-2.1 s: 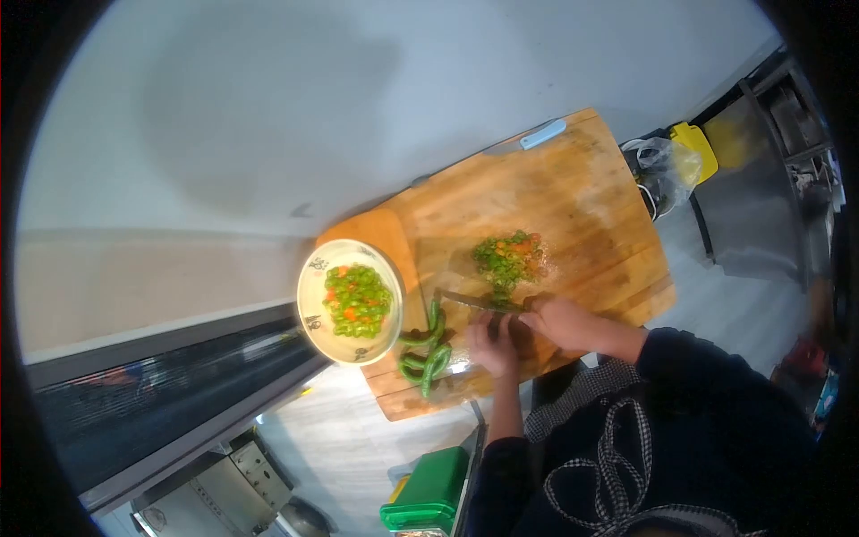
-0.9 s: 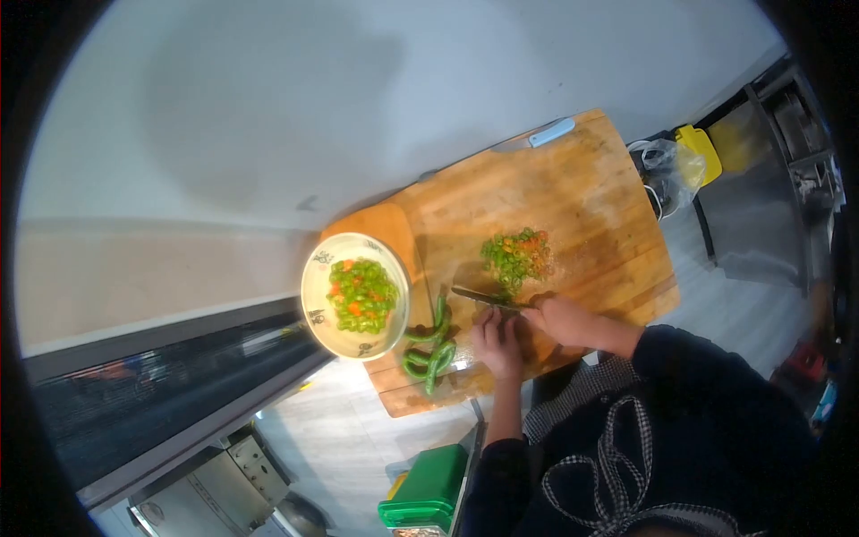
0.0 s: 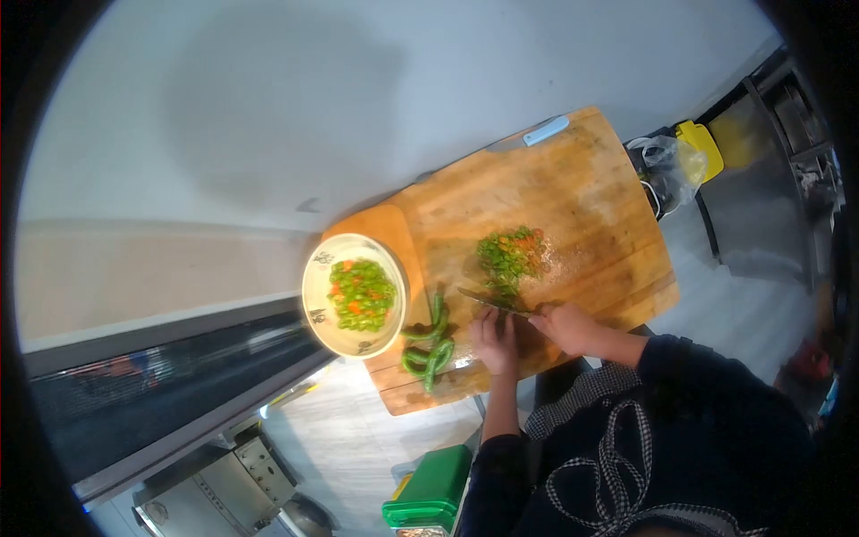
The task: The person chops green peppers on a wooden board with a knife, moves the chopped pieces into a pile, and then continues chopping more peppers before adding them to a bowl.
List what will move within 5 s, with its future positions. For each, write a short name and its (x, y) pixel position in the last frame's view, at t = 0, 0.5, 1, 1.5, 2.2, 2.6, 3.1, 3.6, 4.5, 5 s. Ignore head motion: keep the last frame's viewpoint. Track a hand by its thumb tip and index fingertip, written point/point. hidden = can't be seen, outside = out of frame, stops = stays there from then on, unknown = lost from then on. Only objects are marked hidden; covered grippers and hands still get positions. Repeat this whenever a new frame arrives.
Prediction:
broad kitchen knife with wooden handle: (505, 306) (493, 302) (497, 310) (492, 308) (494, 307) (491, 316) (493, 313) (483, 308) (495, 314) (496, 284)
bunch of green peppers: (501, 318) (498, 313) (500, 317) (500, 312) (499, 315) (497, 315) (495, 316) (495, 311) (494, 322) (482, 320)
left hand: (508, 316)/(497, 312) (505, 315)/(498, 313) (502, 320)/(500, 317) (500, 320)/(498, 315) (501, 317)/(493, 316) (495, 323)/(490, 317) (497, 321)/(494, 320) (499, 322)/(496, 319) (501, 324)/(493, 319) (488, 322)/(483, 317)
right hand: (535, 319)/(546, 322) (526, 317)/(534, 315) (532, 329)/(534, 322) (526, 322)/(539, 323) (527, 312)/(542, 325) (523, 327)/(540, 326) (521, 332)/(534, 326) (508, 320)/(529, 326) (525, 322)/(535, 325) (528, 302)/(539, 315)

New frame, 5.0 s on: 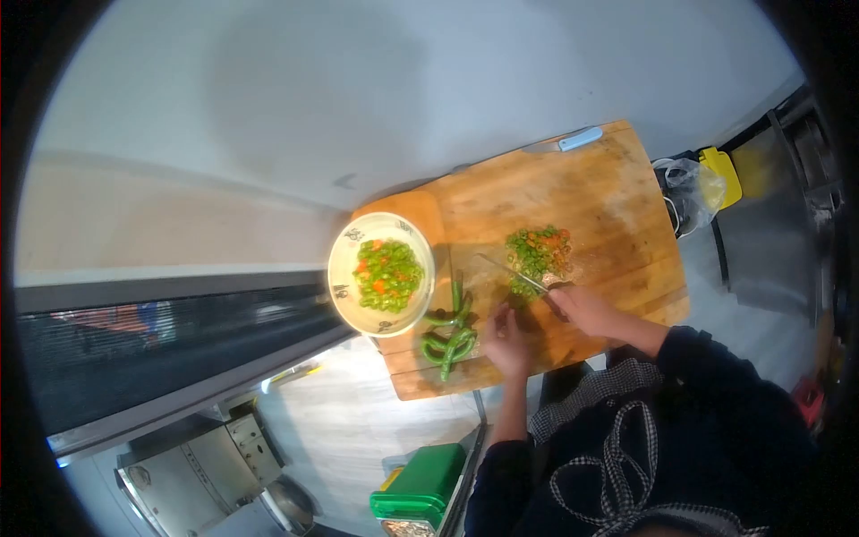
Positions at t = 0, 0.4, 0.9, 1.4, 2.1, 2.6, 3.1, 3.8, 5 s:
broad kitchen knife with wooden handle: (522, 278) (527, 297) (530, 289) (518, 298) (509, 295) (514, 302) (549, 274) (544, 277) (733, 176)
bunch of green peppers: (505, 311) (460, 292) (520, 295) (512, 306) (513, 301) hidden hidden hidden hidden
straight green pepper: (458, 294) (458, 294) (458, 294) (458, 294) (458, 294) (458, 292) (490, 286) (505, 287) (565, 282)
long curved green pepper: (448, 321) (448, 321) (448, 321) (448, 321) (448, 321) (448, 321) (448, 321) (476, 306) (708, 243)
left hand: (510, 314)/(505, 308) (466, 311)/(461, 297) (527, 305)/(523, 297) (514, 308)/(510, 304) (516, 308)/(512, 302) (473, 310)/(460, 289) (506, 296)/(501, 292) (512, 291)/(503, 284) (661, 298)/(658, 292)
right hand: (551, 297)/(559, 312) (552, 307)/(562, 330) (558, 303)/(565, 327) (542, 312)/(553, 322) (537, 308)/(553, 315) (543, 311)/(552, 337) (575, 287)/(581, 310) (570, 290)/(573, 305) (722, 230)/(722, 223)

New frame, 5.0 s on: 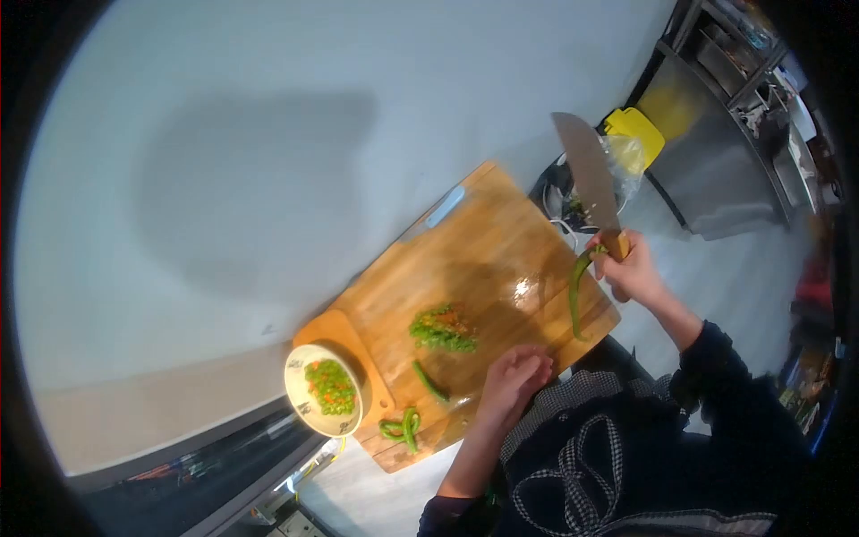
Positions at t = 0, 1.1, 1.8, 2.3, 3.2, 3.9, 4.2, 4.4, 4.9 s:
broad kitchen knife with wooden handle: (595, 188) (427, 367) (429, 366) (428, 363) (422, 368) (429, 374) (422, 371) (429, 359) (437, 362)
long curved green pepper: (574, 286) (417, 384) stops
left hand: (534, 360)/(538, 348) (428, 374)/(417, 372) (436, 371)/(428, 370) (435, 368)/(431, 370) (437, 371)/(432, 372) (438, 373)/(431, 376) (440, 373)/(434, 374) (439, 376)/(432, 375) (434, 367)/(431, 369)
right hand: (595, 257)/(594, 249) (451, 375)/(467, 369) (452, 376)/(472, 364) (451, 372)/(473, 365) (441, 375)/(466, 371) (451, 382)/(470, 370) (443, 380)/(464, 373) (449, 371)/(472, 364) (462, 378)/(477, 370)

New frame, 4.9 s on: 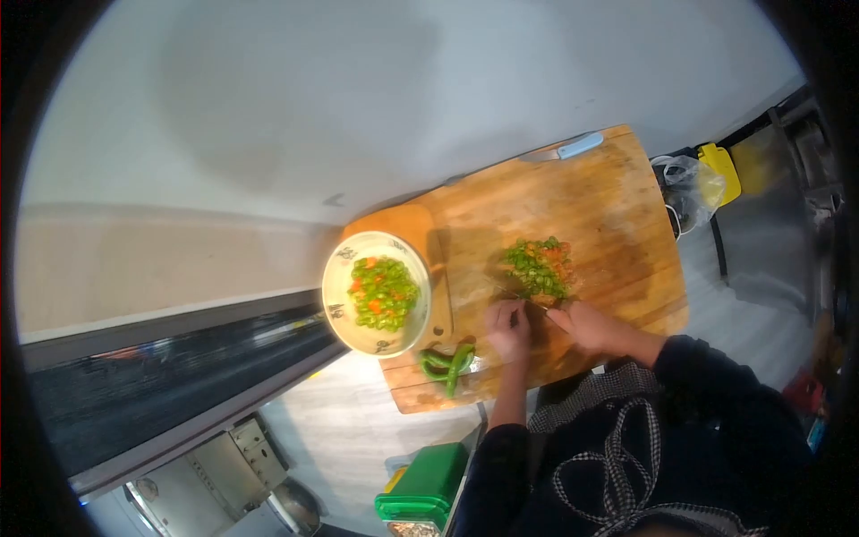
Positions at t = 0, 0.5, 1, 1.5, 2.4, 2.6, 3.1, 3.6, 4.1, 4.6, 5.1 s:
broad kitchen knife with wooden handle: (523, 299) (520, 304) (520, 308) (521, 310) (511, 305) (519, 309) (511, 309) (508, 309) (501, 310) (500, 315) (504, 318)
left hand: (520, 304)/(517, 305) (519, 308)/(515, 308) (518, 315)/(514, 312) (518, 317)/(513, 314) (519, 316)/(515, 314) (517, 315)/(513, 314) (516, 320)/(512, 320) (513, 321)/(507, 319) (516, 322)/(512, 322) (516, 327)/(509, 323) (515, 329)/(509, 325)
right hand: (550, 325)/(560, 322) (547, 319)/(561, 323) (546, 324)/(563, 328) (551, 333)/(557, 325) (538, 321)/(554, 325) (546, 324)/(557, 327) (534, 323)/(549, 322) (531, 323)/(549, 326) (525, 319)/(547, 331) (529, 330)/(546, 328) (532, 334)/(549, 334)

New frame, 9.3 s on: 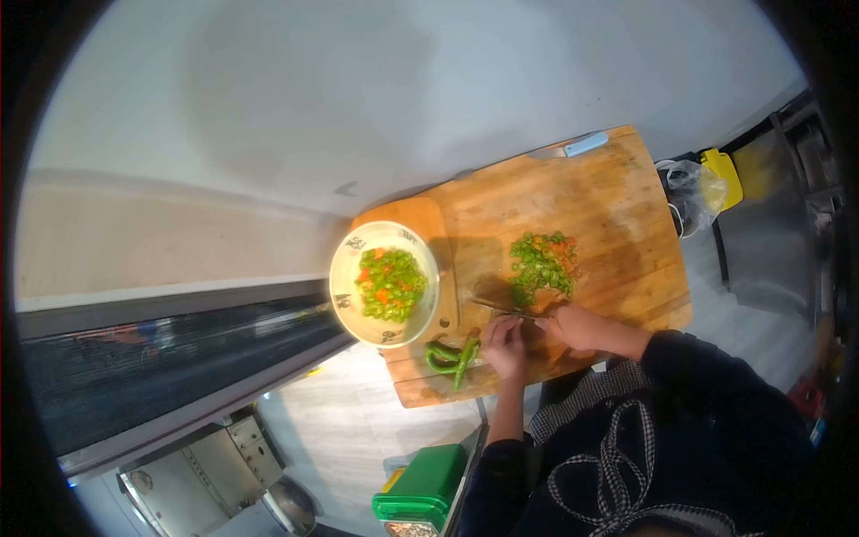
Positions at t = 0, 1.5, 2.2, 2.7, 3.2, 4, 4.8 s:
broad kitchen knife with wooden handle: (514, 311) (519, 316) (516, 318) (513, 323) (504, 312) (534, 288) (521, 303)
bunch of curled green peppers: (458, 356) (458, 356) (458, 356) (458, 356) (458, 356) (467, 337) (486, 316)
left hand: (516, 322)/(514, 320) (516, 320)/(510, 319) (511, 328)/(502, 324) (508, 329)/(504, 326) (515, 328)/(508, 324) (499, 343)/(493, 330) (506, 328)/(506, 313)
right hand: (539, 325)/(559, 331) (547, 326)/(562, 340) (543, 330)/(560, 338) (541, 334)/(552, 338) (535, 336)/(544, 335) (559, 300)/(575, 319) (549, 319)/(561, 324)

